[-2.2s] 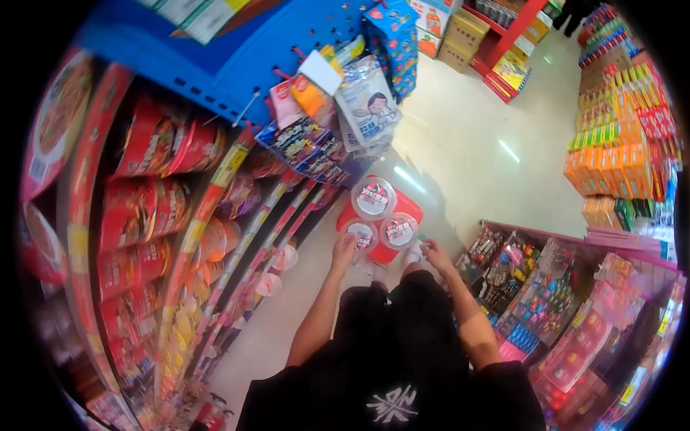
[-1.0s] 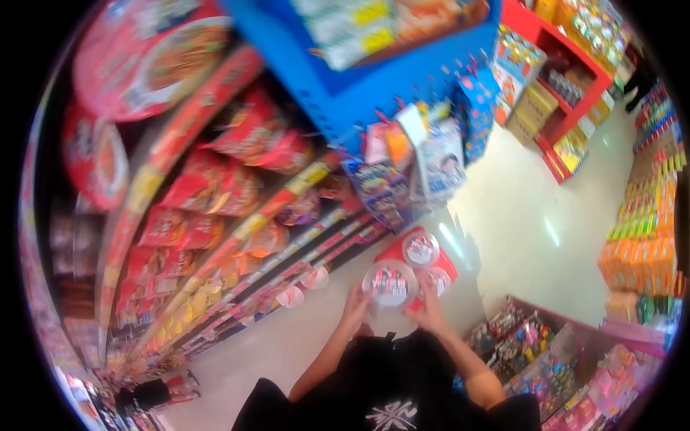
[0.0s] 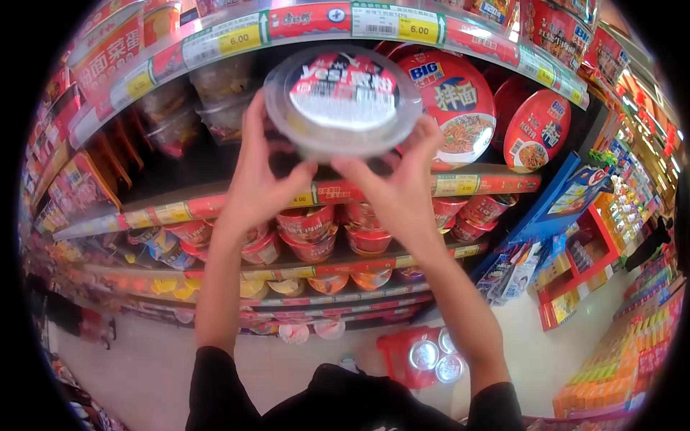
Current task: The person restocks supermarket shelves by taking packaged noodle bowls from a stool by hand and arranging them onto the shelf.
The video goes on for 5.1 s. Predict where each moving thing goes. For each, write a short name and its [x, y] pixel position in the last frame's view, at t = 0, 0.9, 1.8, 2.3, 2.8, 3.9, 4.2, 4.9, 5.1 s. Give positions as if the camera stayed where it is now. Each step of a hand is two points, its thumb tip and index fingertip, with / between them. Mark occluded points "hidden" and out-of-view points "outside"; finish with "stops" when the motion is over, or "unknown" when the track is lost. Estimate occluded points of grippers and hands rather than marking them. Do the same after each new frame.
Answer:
clear plastic Yes! noodle bowl: [342, 102] [318, 62] [313, 68] stops
clear plastic Yes! noodle bowl: [424, 354] [424, 354] [424, 354] [424, 354] [424, 354] [407, 363] [364, 374] [216, 297] [156, 222]
left hand: [314, 163]/[270, 89] [298, 89]/[269, 73] [357, 294]/[355, 257] [446, 288]/[461, 269] [440, 324]/[442, 316] [401, 359]/[394, 347] [344, 369]/[345, 358] [177, 315]/[168, 285] [122, 255]/[112, 228]
right hand: [338, 162]/[406, 112] [350, 100]/[397, 58] [582, 422]/[593, 392] [546, 369]/[531, 337] [413, 398]/[410, 399] [410, 372]/[419, 373] [372, 386]/[378, 385] [223, 328]/[239, 297] [160, 259]/[166, 224]

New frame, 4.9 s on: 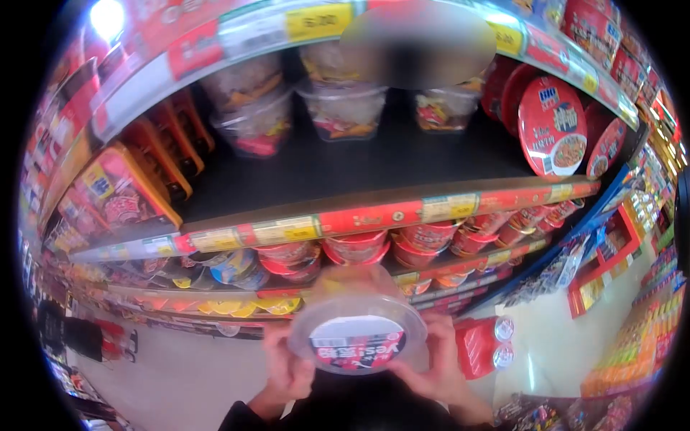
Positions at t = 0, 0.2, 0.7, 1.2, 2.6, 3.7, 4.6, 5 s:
clear plastic Yes! noodle bowl: [357, 329] [275, 252] [235, 161] [235, 150] [235, 162] [249, 163] stops
left hand: [313, 363]/[291, 328] [224, 307]/[191, 265] [188, 202]/[165, 158] [194, 192]/[160, 150] [205, 109]/[209, 83] [224, 131]/[217, 119] [197, 185]/[175, 157] [204, 194]/[178, 166]
right hand: [388, 364]/[418, 326] [321, 308]/[350, 260] [272, 198]/[302, 152] [271, 185]/[299, 138] [285, 192]/[286, 131] [259, 68]/[263, 99] [284, 185]/[285, 117] [285, 178]/[285, 111]

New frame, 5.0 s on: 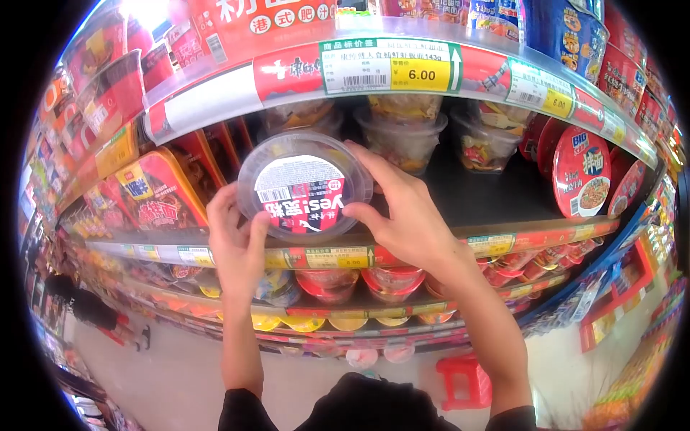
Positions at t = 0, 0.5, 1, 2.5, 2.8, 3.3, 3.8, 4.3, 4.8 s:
clear plastic Yes! noodle bowl: [304, 187] [320, 183] [306, 186] [296, 187] [297, 195] stops
left hand: [263, 214]/[236, 181] [294, 244]/[270, 212] [268, 227]/[222, 174] [281, 256]/[229, 205] [273, 338]/[263, 328] [331, 391]/[328, 392] [355, 394]/[351, 396] [379, 386]/[373, 386] [500, 390]/[498, 388]
right hand: [350, 209]/[357, 145] [358, 158]/[365, 132] [338, 180]/[355, 129] [336, 165]/[345, 138] [395, 281]/[410, 254] [445, 415]/[450, 412] [458, 427]/[459, 429] [478, 419]/[479, 420] [524, 391]/[530, 387]

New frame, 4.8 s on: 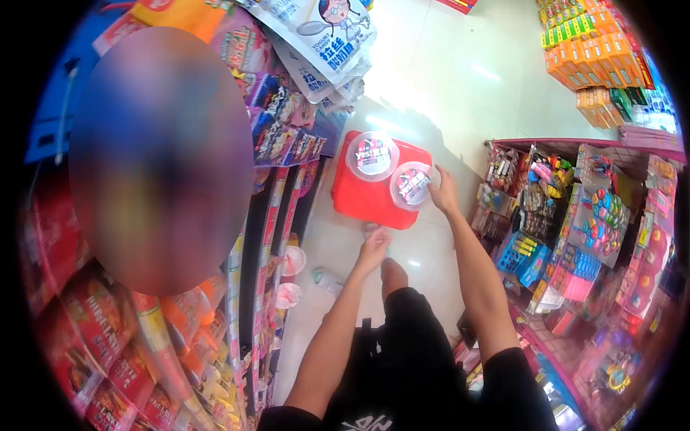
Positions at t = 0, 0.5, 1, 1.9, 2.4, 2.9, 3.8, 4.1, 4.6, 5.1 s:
clear plastic Yes! noodle bowl: [413, 185] [397, 213] [350, 283] hidden hidden hidden hidden hidden hidden hidden
clear plastic Yes! noodle bowl: [372, 156] [372, 156] [372, 156] [372, 156] [372, 156] [372, 156] [372, 156] [372, 156] [371, 157] [371, 194]
left hand: [390, 236]/[387, 229] [387, 225]/[373, 220] [335, 305]/[315, 294] unknown
right hand: [431, 183]/[437, 166] [414, 215]/[416, 199] [368, 292]/[368, 266] unknown

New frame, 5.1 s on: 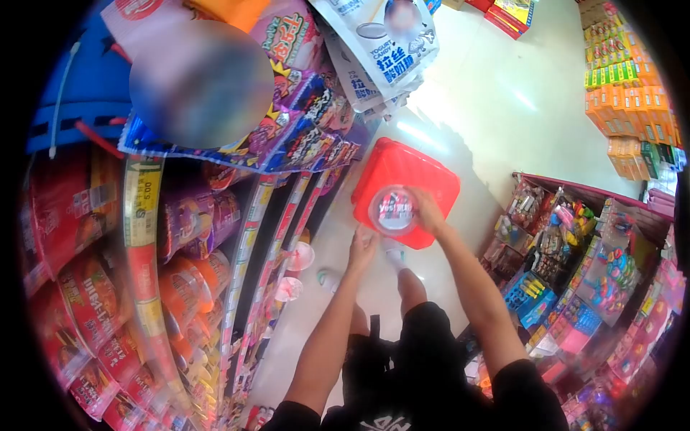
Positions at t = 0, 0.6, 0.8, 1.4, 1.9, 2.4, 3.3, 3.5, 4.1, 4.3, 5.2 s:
clear plastic Yes! noodle bowl: [395, 210] [374, 277] [343, 314] hidden hidden hidden hidden hidden hidden hidden hidden
left hand: [376, 235]/[362, 222] [353, 290]/[344, 280] [318, 331]/[311, 319] unknown
right hand: [415, 211]/[408, 186] [385, 282]/[391, 261] [363, 321]/[361, 297] unknown

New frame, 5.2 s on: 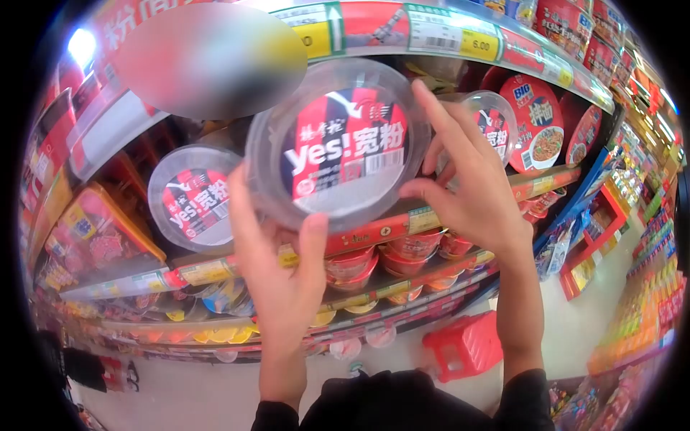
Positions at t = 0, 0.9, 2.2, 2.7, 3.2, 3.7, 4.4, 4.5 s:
clear plastic Yes! noodle bowl: [201, 199] [201, 199] [201, 199] [201, 199] [201, 199] [201, 199] [211, 178] [228, 174]
clear plastic Yes! noodle bowl: [339, 145] [456, 345] [495, 331] stops
left hand: [319, 215]/[248, 164] [441, 358]/[429, 339] [496, 326]/[487, 330] [457, 338]/[453, 338] [399, 314]/[399, 309] [215, 301]/[198, 275] [172, 239]/[156, 214] [169, 242]/[153, 204]
right hand: [415, 192]/[414, 90] [471, 352]/[483, 338] [502, 336]/[507, 334] [477, 357]/[480, 353] [452, 313]/[451, 302] [369, 318]/[364, 287] [269, 182]/[275, 137] [289, 170]/[298, 123]

